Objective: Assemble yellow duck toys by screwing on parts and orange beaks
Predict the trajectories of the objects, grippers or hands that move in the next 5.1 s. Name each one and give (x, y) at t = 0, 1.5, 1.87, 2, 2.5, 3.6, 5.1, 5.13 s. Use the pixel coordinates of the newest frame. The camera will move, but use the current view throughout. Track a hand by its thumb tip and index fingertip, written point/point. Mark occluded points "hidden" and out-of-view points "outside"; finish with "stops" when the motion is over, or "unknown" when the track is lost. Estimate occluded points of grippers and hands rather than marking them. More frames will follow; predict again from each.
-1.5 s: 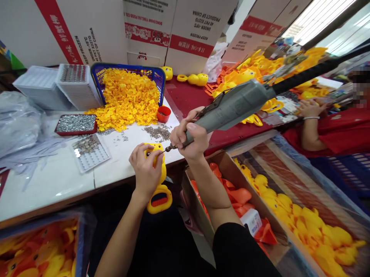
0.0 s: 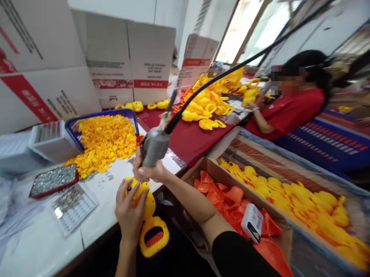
yellow duck toy: (147, 212) (145, 212) (147, 230) (140, 251) (152, 254) outside outside outside
gray electric screwdriver: (154, 149) (233, 100) stops
orange lower beak: hidden hidden hidden hidden (185, 179) (121, 241) (113, 248) (113, 248)
left hand: (144, 189)/(140, 183) (148, 190)/(130, 174) (143, 223)/(122, 201) (129, 257)/(115, 222) (147, 250)/(128, 226) (120, 257)/(105, 240) outside/(96, 255) outside/(95, 256)
right hand: (137, 171)/(139, 163) (197, 190)/(202, 195) unknown

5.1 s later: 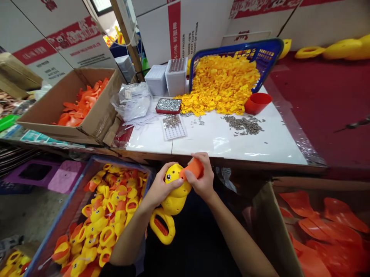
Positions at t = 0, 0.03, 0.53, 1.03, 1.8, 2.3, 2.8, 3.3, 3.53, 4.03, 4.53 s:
yellow duck toy: (172, 200) (172, 200) (165, 173) (168, 177) (201, 157) (198, 152) (178, 163) (182, 165) (182, 172) (176, 177) (183, 181)
orange lower beak: (193, 169) (193, 169) (184, 160) (195, 172) (229, 130) (227, 129) (190, 150) (173, 158) (170, 166) (182, 164) (180, 153)
orange upper beak: hidden hidden hidden hidden hidden (54, 100) (165, 139) (165, 142) (167, 145) (167, 162) (164, 149)
left hand: (183, 179)/(178, 165) (182, 179)/(177, 165) (170, 176)/(165, 163) (176, 180)/(155, 164) (87, 100)/(79, 101) (71, 88)/(56, 90) (158, 139)/(168, 141) (164, 143)/(165, 150) (165, 146)/(154, 144) (159, 175)/(167, 149) (167, 151)/(159, 139)
right hand: (186, 170)/(191, 155) (186, 170)/(190, 155) (175, 164)/(174, 152) (175, 170)/(174, 157) (217, 139)/(198, 133) (215, 131)/(206, 127) (185, 161)/(182, 142) (176, 174)/(184, 146) (171, 184)/(180, 150) (186, 190)/(178, 155) (174, 169)/(174, 157)

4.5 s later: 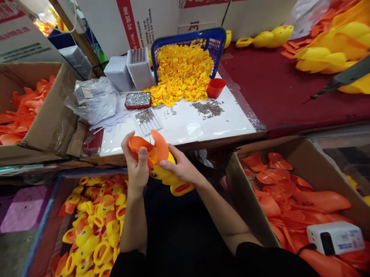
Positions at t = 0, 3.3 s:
yellow duck toy: (168, 172) (183, 131)
gray electric screwdriver: (350, 75) outside
orange lower beak: (160, 146) (208, 112)
orange upper beak: (140, 146) (219, 122)
left hand: (144, 147)/(134, 136) (167, 116)/(166, 117)
right hand: (156, 163)/(153, 151) (284, 34)/(281, 50)

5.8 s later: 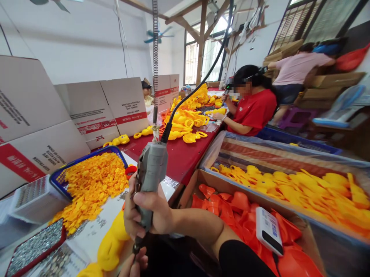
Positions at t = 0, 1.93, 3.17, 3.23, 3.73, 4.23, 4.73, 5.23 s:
yellow duck toy: (111, 245) (111, 245) (111, 245) (111, 245) (107, 256) (107, 256) (105, 258) (102, 258)
gray electric screwdriver: (150, 181) (154, 179) (152, 176) (152, 176) (128, 161) (121, 164) (112, 169) (115, 169)
right hand: (135, 196)/(130, 189) (139, 189)/(137, 187) (133, 192)/(142, 188) (135, 190)/(143, 186) (109, 180)/(117, 177) (105, 181)/(115, 177) (93, 196)/(106, 190) (104, 187)/(110, 181)

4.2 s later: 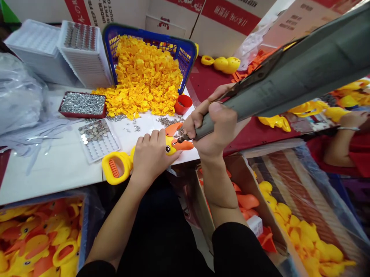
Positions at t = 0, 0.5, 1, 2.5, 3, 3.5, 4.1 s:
yellow duck toy: (138, 158) (136, 158) (136, 158) (145, 158) stops
gray electric screwdriver: (277, 81) (248, 77) (253, 82) (322, 105) (339, 112) hidden hidden
left hand: (179, 150)/(162, 134) (178, 150)/(161, 137) (179, 151)/(163, 132) (132, 123)/(133, 121) (142, 133)/(142, 131) (197, 194)/(189, 188) (186, 189)/(183, 188)
right hand: (216, 92)/(208, 98) (179, 104)/(186, 108) (213, 104)/(204, 98) (261, 111)/(252, 106) (275, 117)/(265, 111) unknown

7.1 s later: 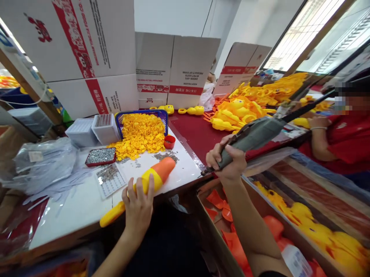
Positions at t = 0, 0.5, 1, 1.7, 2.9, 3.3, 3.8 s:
yellow duck toy: (139, 192) (144, 189) (144, 183) stops
gray electric screwdriver: (247, 142) (258, 141) (244, 144) (239, 143) (226, 135) (240, 150) (240, 150)
orange lower beak: (164, 168) (178, 178) (172, 171) stops
orange upper beak: hidden (169, 168) (163, 160) stops
left hand: (144, 192)/(152, 174) (148, 194)/(159, 178) (150, 198)/(156, 179) (135, 167)/(134, 168) (160, 188)/(164, 187) (173, 193)/(171, 193) (175, 191)/(174, 189)
right hand: (226, 144)/(223, 144) (231, 147)/(228, 147) (226, 149)/(224, 148) (217, 150)/(216, 150) (206, 142)/(202, 145) (218, 154)/(212, 156) (217, 155)/(211, 155)

